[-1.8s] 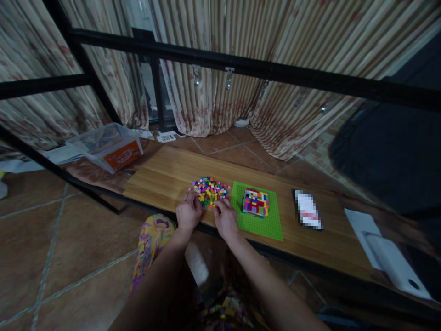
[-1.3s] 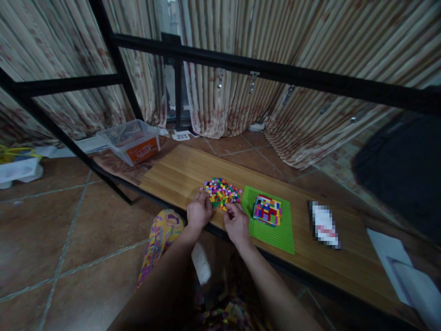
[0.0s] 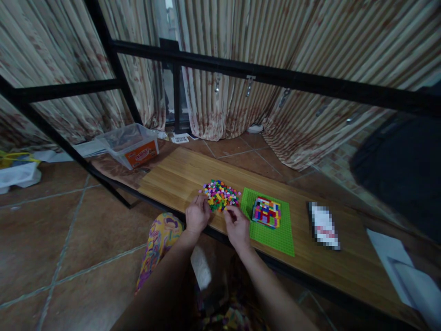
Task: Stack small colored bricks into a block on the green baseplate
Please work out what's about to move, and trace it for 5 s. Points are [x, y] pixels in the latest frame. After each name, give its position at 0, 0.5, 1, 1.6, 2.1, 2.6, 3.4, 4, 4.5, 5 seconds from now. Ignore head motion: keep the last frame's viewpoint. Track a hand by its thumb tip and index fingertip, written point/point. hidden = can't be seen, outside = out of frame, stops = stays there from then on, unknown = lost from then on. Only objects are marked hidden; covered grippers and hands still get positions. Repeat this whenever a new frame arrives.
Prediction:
small yellow brick: [225, 210] [259, 225] [281, 220] [275, 214] [271, 212] [271, 210] hidden hidden hidden hidden
right hand: [227, 211]/[224, 210] [261, 228]/[260, 225] [282, 221]/[279, 219] [278, 217]/[271, 213] [275, 217]/[267, 213] [273, 213]/[269, 214] [277, 222]/[270, 214] [253, 213]/[248, 208] [239, 207]/[234, 204] [248, 209]/[244, 209]

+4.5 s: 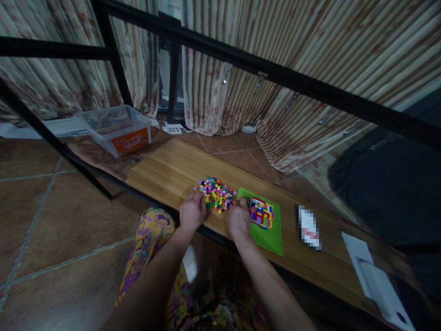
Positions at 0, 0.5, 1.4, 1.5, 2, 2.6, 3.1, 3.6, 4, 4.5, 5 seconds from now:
small red brick: [237, 206] [241, 208] [264, 213] [263, 212] [263, 212] hidden hidden hidden hidden hidden hidden
small orange brick: hidden hidden hidden hidden hidden hidden hidden hidden hidden [221, 206] [259, 211]
right hand: [233, 206]/[228, 203] [244, 209]/[240, 209] [267, 219]/[261, 213] [267, 220]/[260, 213] [267, 221]/[258, 213] [269, 212]/[271, 208] [265, 210]/[270, 207] [271, 212]/[277, 208] [220, 214]/[217, 212] [222, 208]/[217, 210] [263, 215]/[257, 211]

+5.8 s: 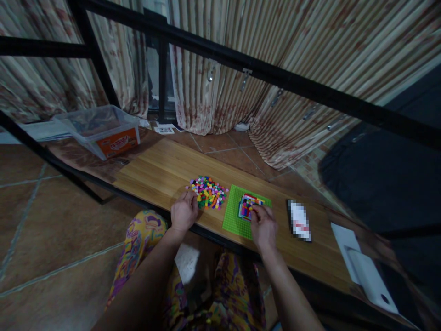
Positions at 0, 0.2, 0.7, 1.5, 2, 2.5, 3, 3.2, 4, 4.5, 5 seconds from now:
small yellow brick: hidden hidden hidden [217, 207] [222, 210] [218, 206] [226, 209] [229, 211] [244, 218] [251, 207] [250, 206]
right hand: [254, 211]/[250, 207] [254, 212]/[249, 208] [254, 213]/[248, 209] [220, 210]/[215, 207] [225, 212]/[220, 208] [220, 209]/[216, 206] [218, 210]/[213, 203] [218, 208]/[212, 204] [246, 221]/[240, 217] [253, 209]/[249, 206] [252, 207]/[248, 206]

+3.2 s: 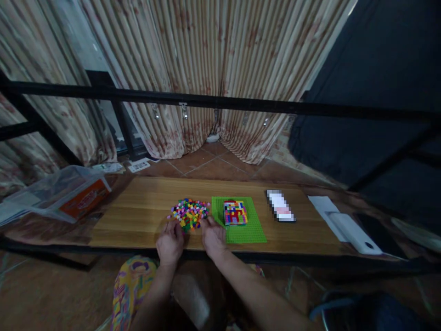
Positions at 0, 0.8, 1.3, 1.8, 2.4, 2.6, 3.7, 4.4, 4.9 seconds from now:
small yellow brick: [214, 225] [228, 227] [232, 213] [232, 212] [228, 213] [229, 212] hidden hidden hidden
right hand: [205, 226]/[199, 224] [230, 229]/[225, 227] [234, 214]/[231, 213] [234, 212]/[231, 213] [231, 215]/[230, 214] [232, 212]/[231, 213] [241, 211]/[238, 209] [197, 232]/[195, 232] [196, 228]/[196, 230]

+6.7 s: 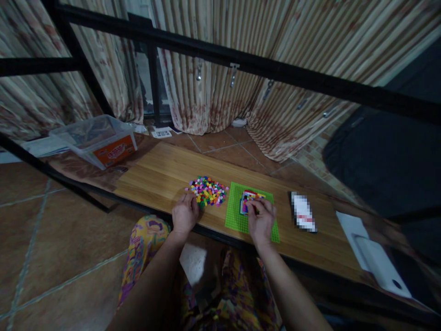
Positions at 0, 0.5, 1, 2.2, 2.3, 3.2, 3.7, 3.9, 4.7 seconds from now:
right hand: [249, 203]/[248, 203] [258, 202]/[254, 198] [251, 200]/[251, 198] [232, 201]/[227, 199] [240, 203]/[234, 201] [247, 203]/[244, 202] [248, 203]/[244, 203] [248, 206]/[242, 203] [264, 181]/[260, 178]

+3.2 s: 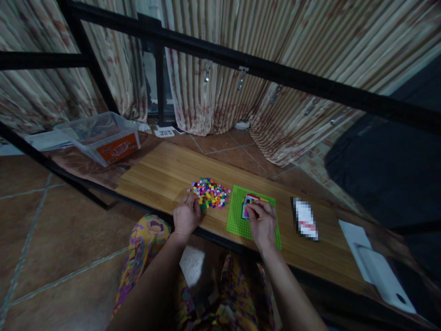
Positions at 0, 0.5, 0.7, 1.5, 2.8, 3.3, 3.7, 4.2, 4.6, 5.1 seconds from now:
small blue brick: hidden hidden hidden hidden hidden [207, 179] [209, 178] [213, 172] [232, 176] [246, 179]
left hand: [196, 201]/[198, 199] [196, 201]/[198, 200] [196, 201]/[198, 200] [196, 203]/[197, 201] [221, 205]/[213, 182] [207, 180]/[208, 178] [209, 179]/[210, 178] [214, 174]/[211, 173] [233, 177]/[232, 177] [248, 180]/[247, 181]
right hand: [250, 207]/[246, 206] [250, 207]/[246, 207] [251, 210]/[245, 207] [267, 186]/[264, 182] [245, 183]/[245, 190] [244, 184]/[244, 193] [245, 184]/[242, 191] [252, 195]/[258, 180] [247, 202]/[247, 189] [251, 186]/[250, 176]

